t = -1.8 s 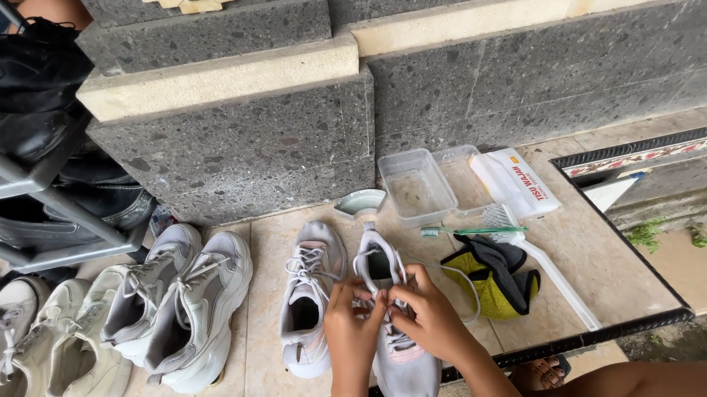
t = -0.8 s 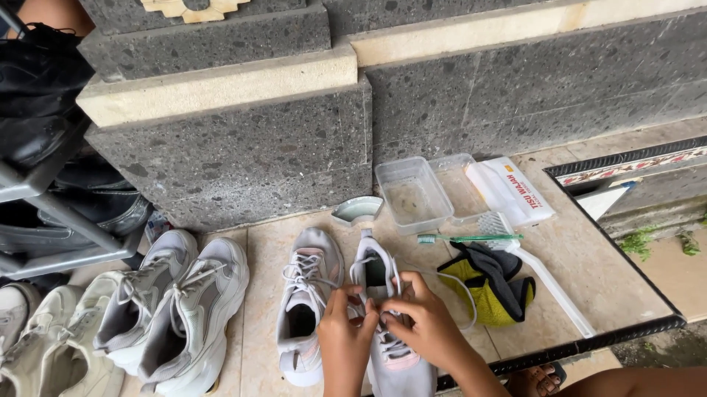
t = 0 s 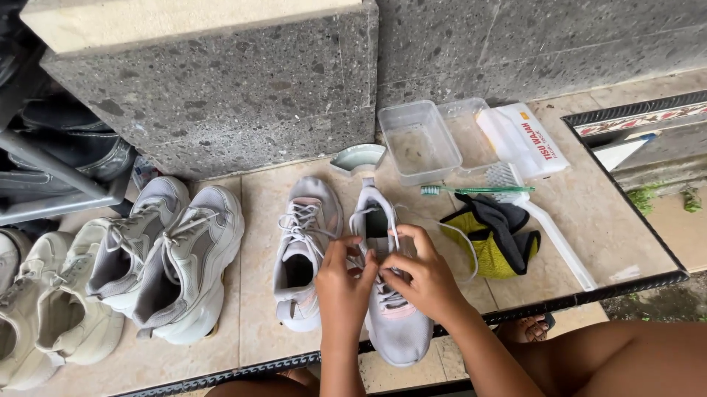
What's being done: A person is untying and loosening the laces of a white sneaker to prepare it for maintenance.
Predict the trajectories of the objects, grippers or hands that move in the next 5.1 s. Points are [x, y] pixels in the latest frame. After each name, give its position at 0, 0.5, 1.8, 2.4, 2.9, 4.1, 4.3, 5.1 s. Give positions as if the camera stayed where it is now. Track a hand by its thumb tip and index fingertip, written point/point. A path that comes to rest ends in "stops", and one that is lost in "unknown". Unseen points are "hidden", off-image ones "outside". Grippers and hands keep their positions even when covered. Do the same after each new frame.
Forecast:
white shoelace: [386, 270] [386, 256] stops

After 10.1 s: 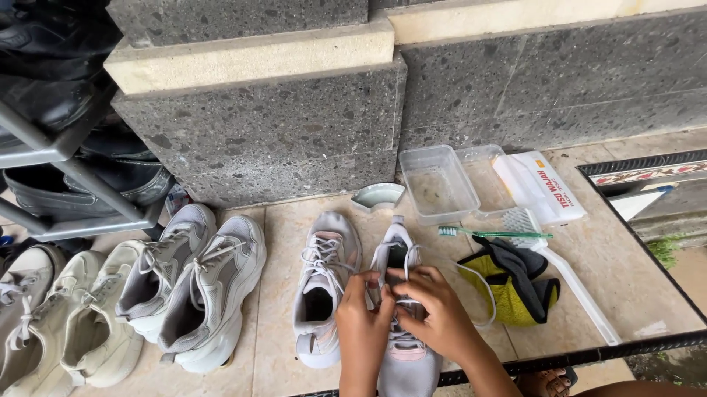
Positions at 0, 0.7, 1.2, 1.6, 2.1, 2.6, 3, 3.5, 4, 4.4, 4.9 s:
left hand: [384, 289]/[379, 280] [387, 288]/[380, 280] [385, 289]/[381, 278] [384, 288]/[380, 277] [384, 288]/[370, 269] [385, 289]/[370, 268] [387, 289]/[360, 259] [392, 289]/[364, 279] [380, 286]/[382, 275] [329, 313]/[300, 291] [382, 283]/[388, 285]
right hand: [398, 310]/[392, 296] [399, 310]/[400, 305] [395, 308]/[401, 306] [393, 307]/[399, 304] [394, 312]/[403, 311] [394, 308]/[391, 293] [398, 301]/[395, 293] [394, 300]/[403, 301] [398, 307]/[403, 303] [397, 307]/[402, 306] [392, 302]/[397, 300]

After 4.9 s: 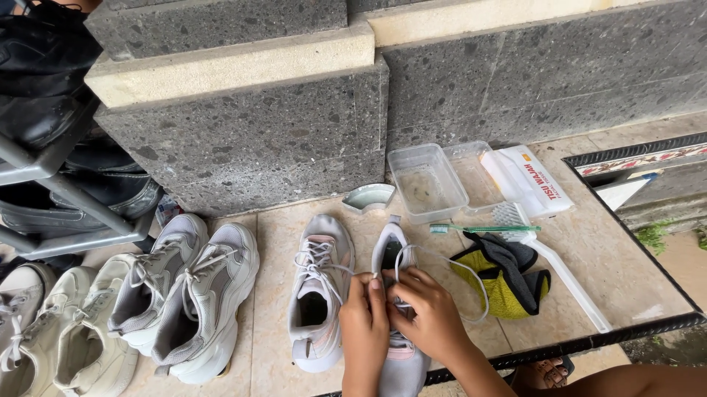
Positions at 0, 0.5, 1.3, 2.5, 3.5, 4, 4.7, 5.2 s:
left hand: [374, 283]/[380, 285] [383, 285]/[365, 305] [377, 288]/[368, 292] [380, 291]/[364, 300] stops
right hand: [384, 302]/[389, 300] [385, 303]/[388, 298] [398, 305]/[402, 302] [394, 299]/[403, 301] [386, 302]/[399, 305] [387, 307]/[389, 299] [387, 310]/[394, 303] [398, 300]/[395, 298]

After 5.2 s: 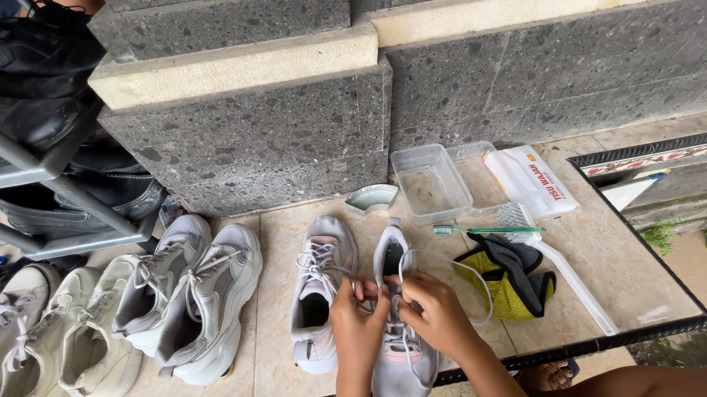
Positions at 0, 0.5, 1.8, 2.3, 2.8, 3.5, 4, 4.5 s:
left hand: [383, 290]/[367, 301] [365, 284]/[373, 299] [392, 284]/[391, 278] [399, 286]/[389, 279] [402, 286]/[396, 267] [361, 295]/[397, 275] [367, 293]/[396, 275] [381, 300]/[395, 277]

